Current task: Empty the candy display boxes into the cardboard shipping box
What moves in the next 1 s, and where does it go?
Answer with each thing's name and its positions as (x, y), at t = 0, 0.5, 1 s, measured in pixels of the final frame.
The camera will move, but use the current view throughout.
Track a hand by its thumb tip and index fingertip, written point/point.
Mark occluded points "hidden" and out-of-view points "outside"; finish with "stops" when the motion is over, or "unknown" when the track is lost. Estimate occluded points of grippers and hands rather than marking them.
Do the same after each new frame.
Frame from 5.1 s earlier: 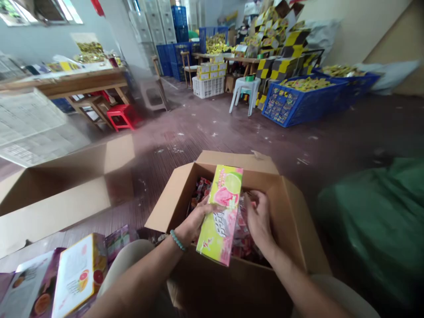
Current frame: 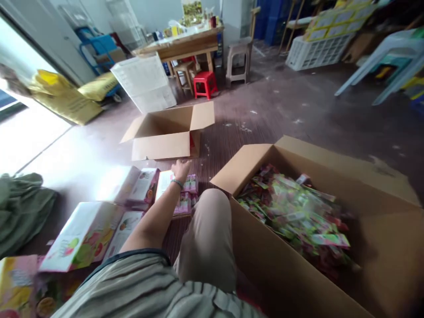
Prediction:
yellow and white grapefruit candy display box: (172, 193) (165, 186) (209, 154)
left hand: (197, 158)/(188, 160) (179, 192)/(162, 188) (204, 155)/(200, 146)

